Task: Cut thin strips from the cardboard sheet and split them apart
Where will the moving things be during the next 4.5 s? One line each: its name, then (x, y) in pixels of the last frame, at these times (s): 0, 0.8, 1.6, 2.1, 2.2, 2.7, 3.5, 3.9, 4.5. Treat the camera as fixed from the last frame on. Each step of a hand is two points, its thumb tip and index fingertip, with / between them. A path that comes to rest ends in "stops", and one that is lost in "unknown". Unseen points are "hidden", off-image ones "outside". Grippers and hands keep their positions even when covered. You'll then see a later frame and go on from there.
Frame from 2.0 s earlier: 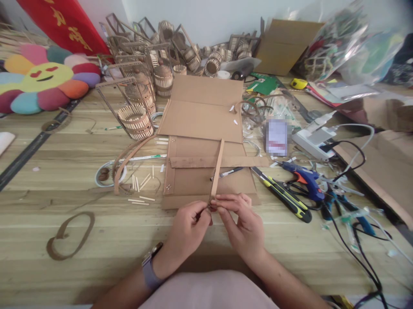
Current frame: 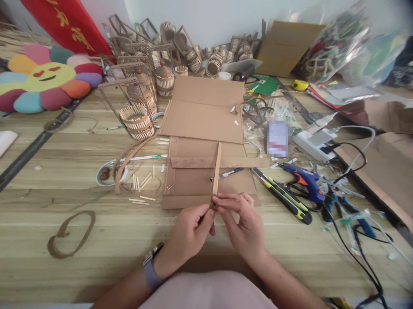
thin cardboard strip: (216, 179) (209, 175) (214, 180) (218, 171) (220, 172) (216, 181) (218, 183) (216, 183) (216, 187)
left hand: (213, 210)/(209, 232) (217, 205)/(216, 221) (211, 212)/(212, 228) (212, 207)/(211, 226) (213, 208)/(211, 228) (215, 211)/(212, 228) (215, 212)/(215, 228) (217, 210)/(217, 222) (215, 213)/(217, 227)

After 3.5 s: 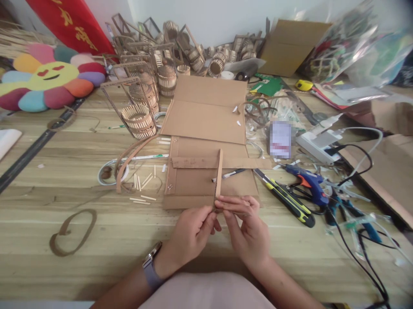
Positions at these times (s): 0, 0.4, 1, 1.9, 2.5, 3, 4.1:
thin cardboard strip: (219, 184) (217, 184) (218, 188) (214, 189) (216, 181) (217, 192) (214, 193)

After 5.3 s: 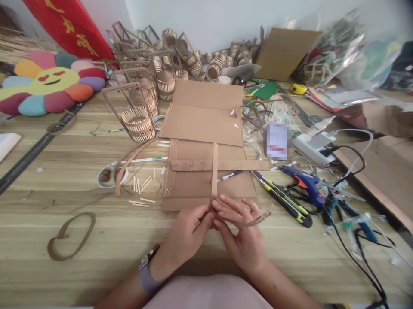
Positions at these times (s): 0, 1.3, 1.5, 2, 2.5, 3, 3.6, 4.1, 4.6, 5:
thin cardboard strip: (214, 189) (215, 209) (216, 212) (212, 193) (215, 194) (215, 196) (213, 204) (214, 199) (212, 201) (212, 203)
left hand: (213, 212)/(215, 226) (215, 220)/(216, 237) (215, 220)/(214, 236) (210, 212)/(212, 229) (207, 216)/(209, 234) (213, 209)/(212, 230) (216, 217)/(213, 234) (215, 215)/(213, 234) (216, 213)/(216, 228) (215, 215)/(214, 234)
right hand: (220, 215)/(218, 220) (226, 214)/(222, 216) (226, 214)/(223, 216) (218, 216)/(214, 222) (223, 209)/(218, 206) (218, 215)/(214, 213) (225, 213)/(220, 210) (221, 213)/(217, 213) stops

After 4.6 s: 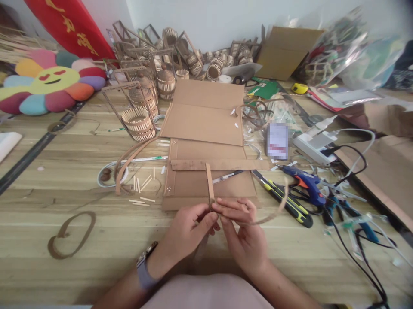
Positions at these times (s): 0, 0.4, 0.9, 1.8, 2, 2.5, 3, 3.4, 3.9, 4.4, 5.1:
left hand: (216, 212)/(216, 228) (215, 215)/(214, 234) (212, 213)/(213, 233) (209, 214)/(211, 218) (210, 215)/(212, 217) (208, 215)/(206, 226) (208, 211)/(202, 226) (211, 208)/(211, 221) (212, 215)/(205, 232) (214, 214)/(206, 230) (210, 216)/(203, 233)
right hand: (223, 214)/(219, 212) (222, 212)/(216, 211) (222, 211)/(217, 207) (219, 208)/(219, 210) (221, 209)/(221, 213) (223, 214)/(220, 218) (221, 205)/(214, 208) (216, 209)/(213, 206) (220, 210)/(217, 213) (221, 212)/(216, 214) (222, 212)/(218, 219)

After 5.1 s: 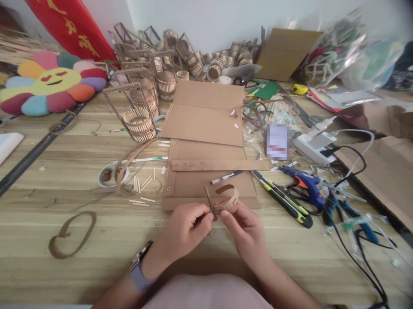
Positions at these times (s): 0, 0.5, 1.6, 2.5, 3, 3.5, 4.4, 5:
right hand: (222, 212)/(218, 219) (215, 219)/(207, 216) (223, 215)/(216, 217) (223, 215)/(218, 215) (221, 217)/(218, 220) (221, 218)/(218, 220) (226, 213)/(223, 215) (220, 220)/(221, 219)

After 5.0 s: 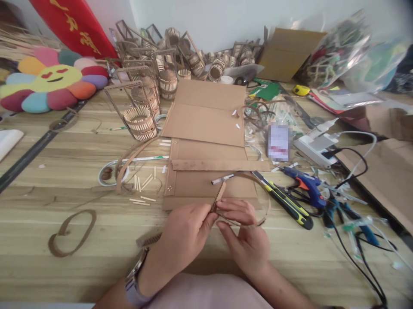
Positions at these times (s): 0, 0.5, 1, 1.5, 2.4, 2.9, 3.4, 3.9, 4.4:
left hand: (213, 210)/(206, 227) (215, 215)/(205, 234) (212, 214)/(208, 227) (209, 212)/(205, 229) (217, 211)/(213, 221) (211, 211)/(209, 225) (216, 213)/(208, 224) (213, 213)/(207, 232) (217, 213)/(211, 223)
right hand: (221, 220)/(222, 220) (231, 211)/(225, 213) (224, 219)/(221, 222) (222, 217)/(221, 219) (226, 219)/(227, 220) (221, 215)/(222, 216) (225, 215)/(223, 214) stops

